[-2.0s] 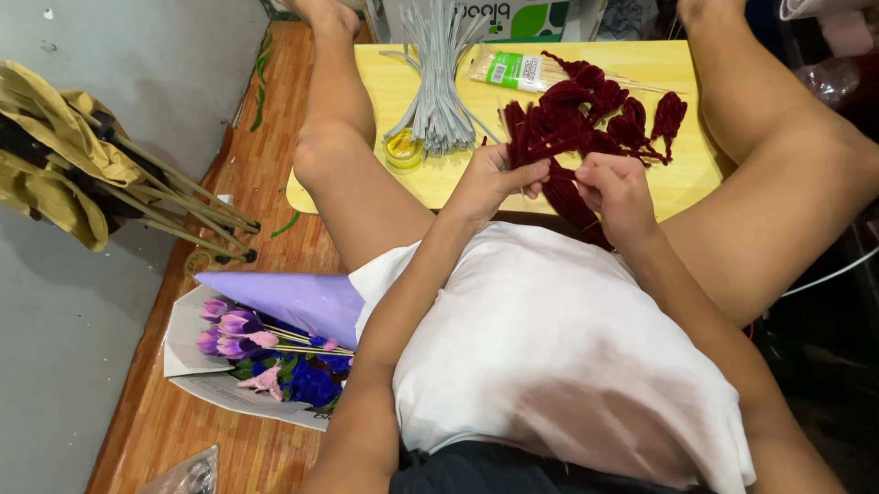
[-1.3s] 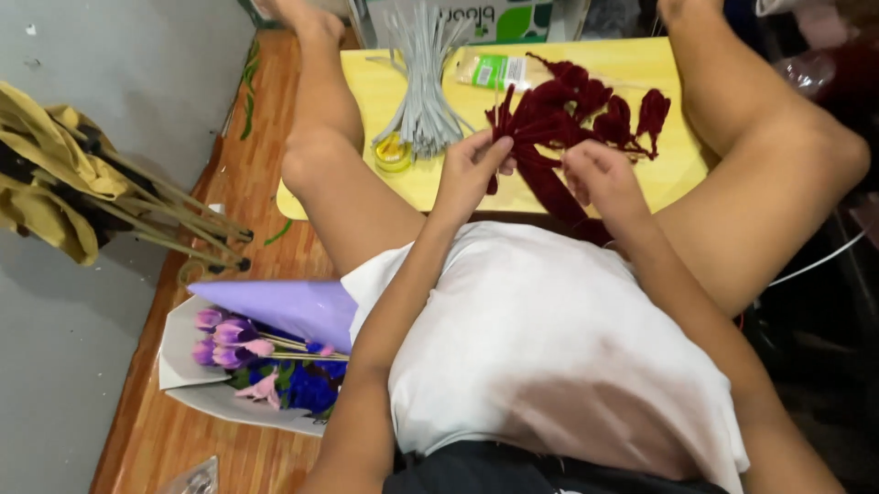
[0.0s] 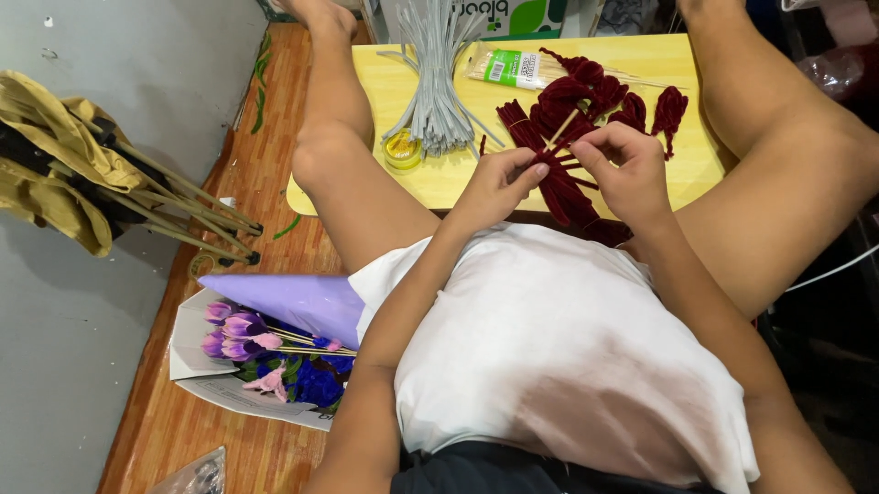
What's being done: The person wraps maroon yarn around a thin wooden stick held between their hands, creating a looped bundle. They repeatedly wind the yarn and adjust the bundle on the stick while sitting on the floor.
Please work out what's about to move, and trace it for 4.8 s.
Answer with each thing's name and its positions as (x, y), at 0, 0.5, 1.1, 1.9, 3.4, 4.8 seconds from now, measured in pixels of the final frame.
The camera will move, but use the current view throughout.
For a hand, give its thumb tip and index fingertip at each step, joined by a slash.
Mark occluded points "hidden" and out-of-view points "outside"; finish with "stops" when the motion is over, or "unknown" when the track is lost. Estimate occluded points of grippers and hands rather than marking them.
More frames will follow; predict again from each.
maroon pipe-cleaner petal: (549, 159) (550, 160) (546, 160) (557, 176) (538, 156) (485, 127)
thin wooden stick: (563, 128) (569, 128) (558, 125) (603, 135) (575, 139) (597, 108)
left hand: (545, 167)/(543, 181) (547, 169)/(547, 165) (540, 163)/(541, 171) (559, 161)/(562, 170) (538, 153)/(542, 148) (482, 106)/(484, 114)
right hand: (576, 143)/(575, 145) (585, 140)/(585, 135) (580, 150)/(581, 136) (599, 130)/(590, 132) (550, 143)/(548, 143) (599, 120)/(598, 125)

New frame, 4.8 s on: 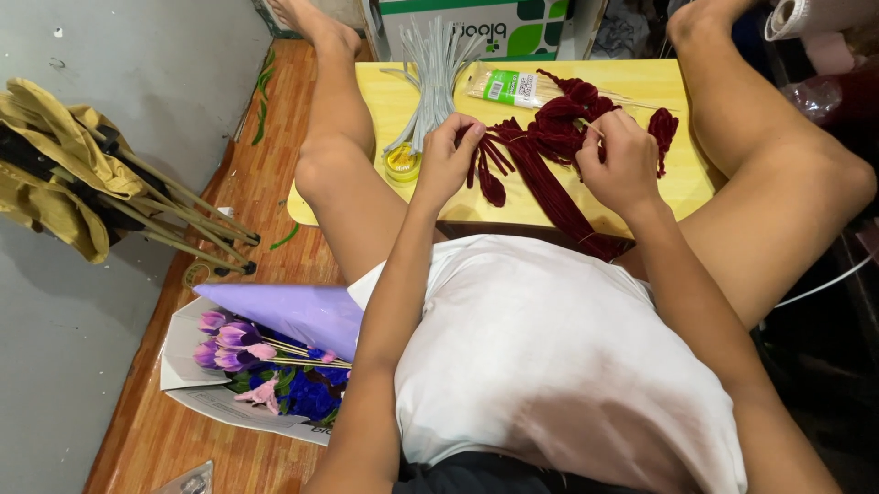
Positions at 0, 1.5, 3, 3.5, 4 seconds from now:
maroon pipe-cleaner petal: (483, 144) (525, 142) (512, 133) (538, 141) (520, 155)
thin wooden stick: (591, 128) (564, 168) hidden (589, 161) (558, 177)
left hand: (481, 124)/(482, 132) (532, 154)/(528, 156) (514, 143)/(514, 145) (535, 154)/(537, 165) (499, 127)/(540, 130)
right hand: (592, 139)/(591, 144) (538, 158)/(547, 155) (562, 144)/(556, 144) (562, 143)/(564, 150) (526, 169)/(532, 185)

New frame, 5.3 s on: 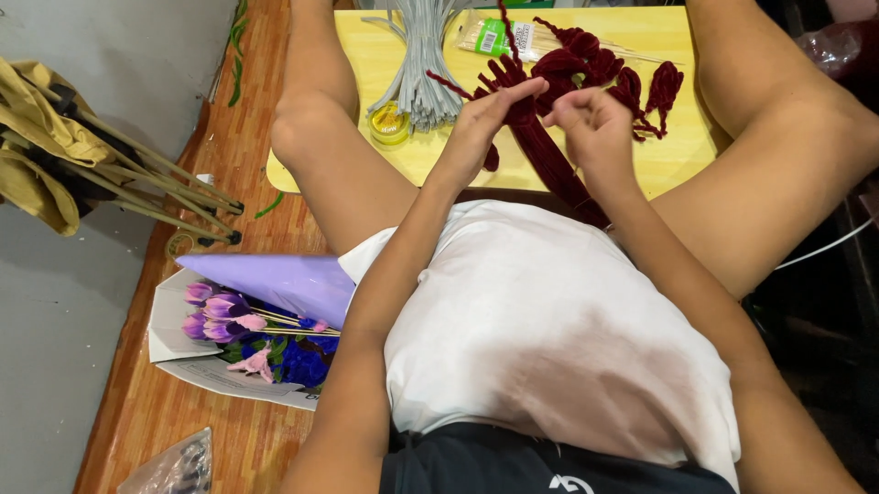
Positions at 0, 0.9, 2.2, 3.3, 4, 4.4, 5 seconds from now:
maroon pipe-cleaner petal: (505, 85) (508, 87) (501, 123) (524, 161) (508, 103) (502, 104) (497, 105)
thin wooden stick: hidden (560, 132) (533, 160) (570, 141) (578, 135) (580, 133) (575, 139)
left hand: (510, 89)/(544, 83) (529, 103)/(523, 68) (477, 77)/(511, 109) (542, 200)/(546, 206) (540, 100)/(546, 95) (529, 106)/(531, 99) (521, 105)/(522, 102)
right hand: (557, 103)/(554, 107) (531, 122)/(539, 113) (506, 163)/(524, 179) (530, 147)/(528, 151) (545, 112)/(544, 112) stops

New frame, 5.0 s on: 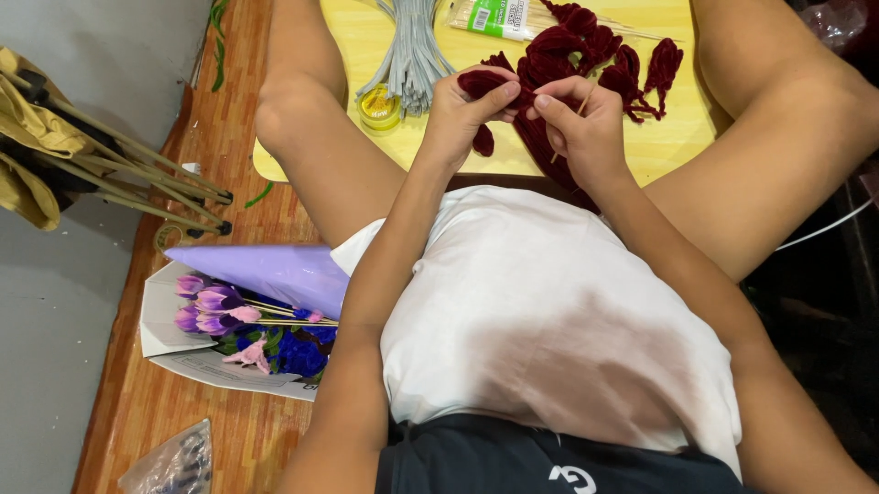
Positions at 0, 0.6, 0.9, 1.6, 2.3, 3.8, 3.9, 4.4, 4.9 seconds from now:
maroon pipe-cleaner petal: (492, 86) (481, 88) (482, 67) (508, 83) (505, 78) (524, 115) (524, 121) (529, 114) (501, 88)
thin wooden stick: (573, 121) (563, 107) (553, 130) (578, 104) (566, 107) (568, 141) (561, 140) (548, 138) (542, 125)
left hand: (517, 86)/(518, 82) (507, 86)/(507, 84) (512, 60)/(510, 53) (536, 86)/(537, 79) (534, 71)/(533, 66) (530, 103)/(542, 105) (526, 107)/(541, 105) (524, 101)/(545, 95) (524, 91)/(515, 71)
right hand: (540, 96)/(536, 97) (549, 98)/(560, 105) (529, 119)/(531, 122) (547, 104)/(546, 98) (534, 95)/(534, 100) (523, 117)/(523, 111) (522, 118)/(524, 116) (537, 109)/(534, 110) (550, 103)/(530, 110)

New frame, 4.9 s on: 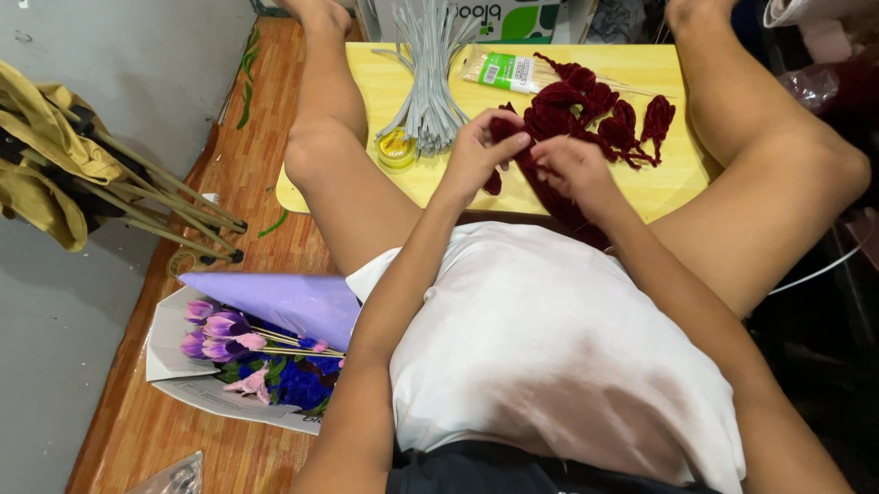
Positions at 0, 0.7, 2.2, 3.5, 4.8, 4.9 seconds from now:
thin wooden stick: (547, 168) (538, 151) hidden hidden (545, 166) (546, 169)
left hand: (530, 137)/(522, 120) (530, 136)/(532, 135) (543, 144)/(533, 141) (543, 141)/(534, 147) (490, 119)/(497, 126) (486, 116)/(491, 130)
right hand: (554, 148)/(536, 155) (525, 159)/(526, 188) (541, 148)/(537, 178) (546, 154)/(547, 181) (521, 173)/(522, 160) (523, 171)/(524, 180)

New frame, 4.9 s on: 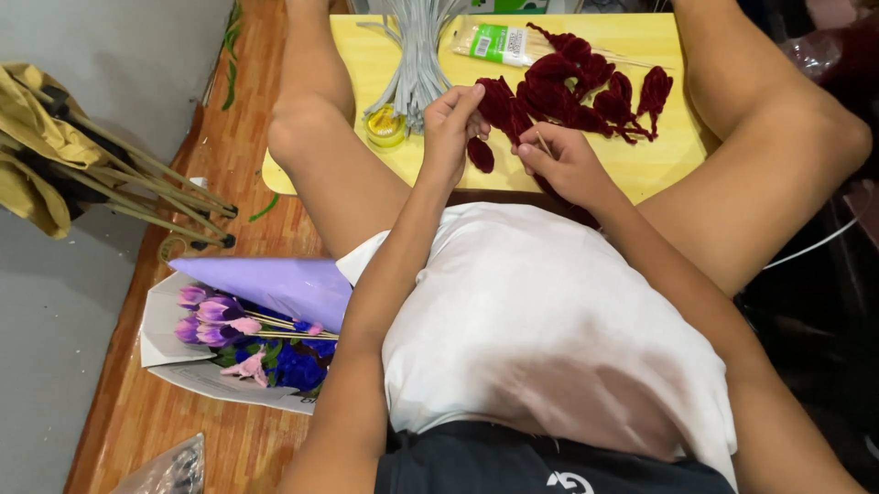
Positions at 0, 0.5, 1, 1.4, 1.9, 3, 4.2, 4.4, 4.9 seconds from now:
maroon pipe-cleaner petal: (494, 102) (491, 111) (493, 116) (489, 134) (476, 143) hidden hidden hidden (510, 157)
thin wooden stick: (544, 144) (559, 149) (560, 148) (561, 132) (582, 126) (557, 139) (557, 139) (559, 134) (566, 130)
long bundle of maroon pipe cleaners: (522, 133) (522, 133) (522, 133) (522, 133) (522, 133) (522, 133) (522, 133) (533, 165) (530, 163)
left hand: (481, 89)/(486, 103) (476, 94)/(475, 106) (480, 105)/(481, 108) (499, 109)/(507, 117) (479, 154)/(467, 153) (526, 154)/(527, 143) (520, 149)/(530, 141) (518, 151)/(534, 134) (526, 132)/(530, 140)
right hand: (519, 147)/(521, 156) (525, 148)/(542, 171) (529, 147)/(533, 156) (533, 141)/(538, 152) (565, 133)/(559, 136) (537, 142)/(552, 157) (539, 136)/(545, 139) (542, 137)/(543, 135) (530, 146)/(536, 131)

